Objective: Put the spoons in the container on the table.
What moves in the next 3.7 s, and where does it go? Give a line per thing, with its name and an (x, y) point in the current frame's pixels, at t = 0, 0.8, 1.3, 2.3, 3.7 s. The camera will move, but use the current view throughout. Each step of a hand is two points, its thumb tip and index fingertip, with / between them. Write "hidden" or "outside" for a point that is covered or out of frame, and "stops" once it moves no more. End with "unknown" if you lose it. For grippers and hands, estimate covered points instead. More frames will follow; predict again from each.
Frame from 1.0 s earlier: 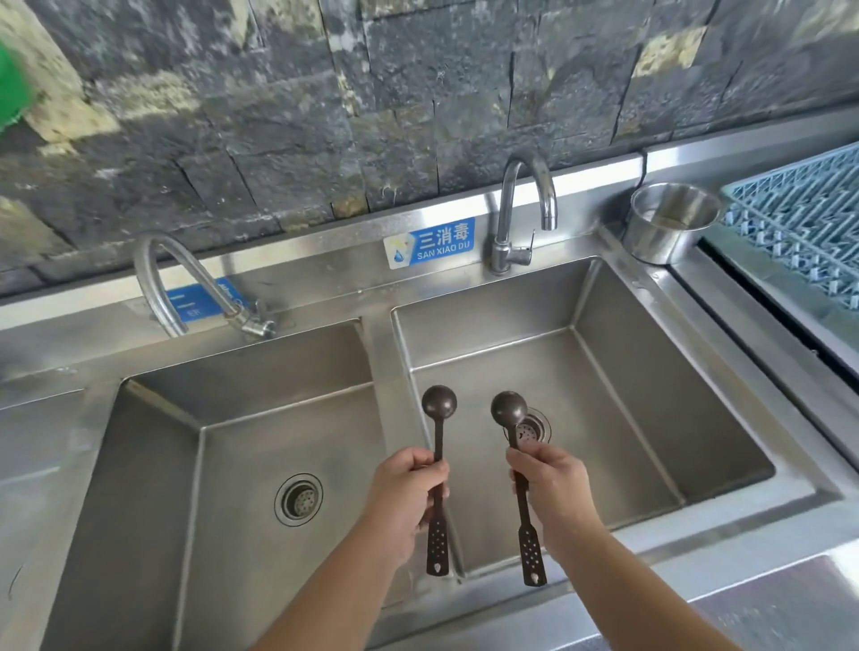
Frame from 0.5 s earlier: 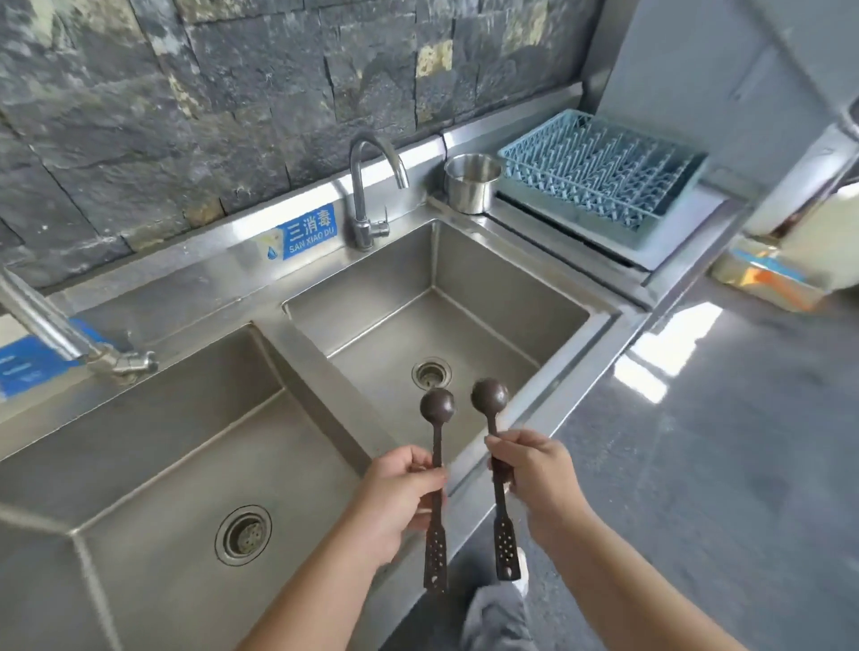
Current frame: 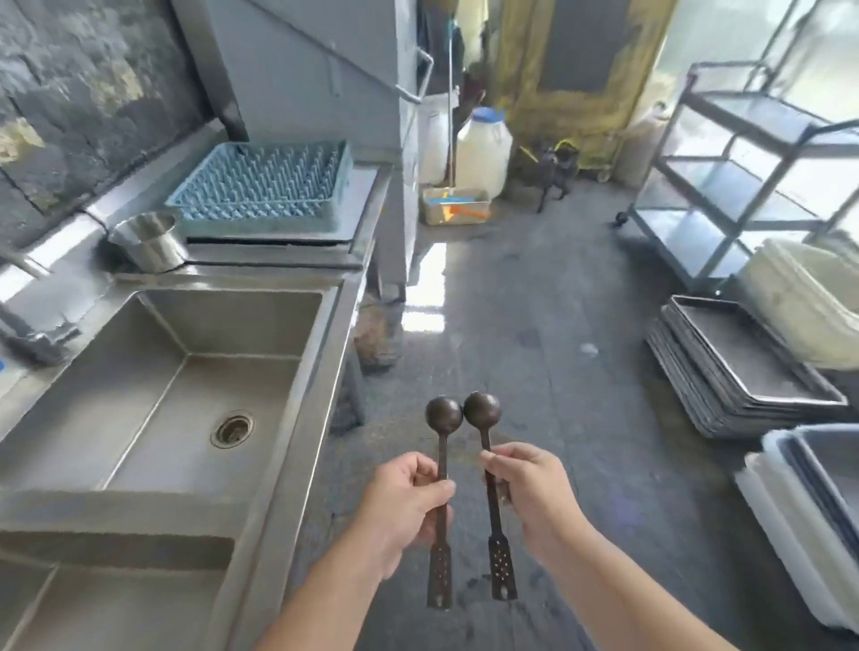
dark brown plastic spoon: (442, 499) outside outside outside outside
dark brown plastic spoon: (493, 495) outside outside outside outside
left hand: (453, 487)/(442, 486) outside outside outside outside
right hand: (475, 456)/(481, 463) outside outside outside outside

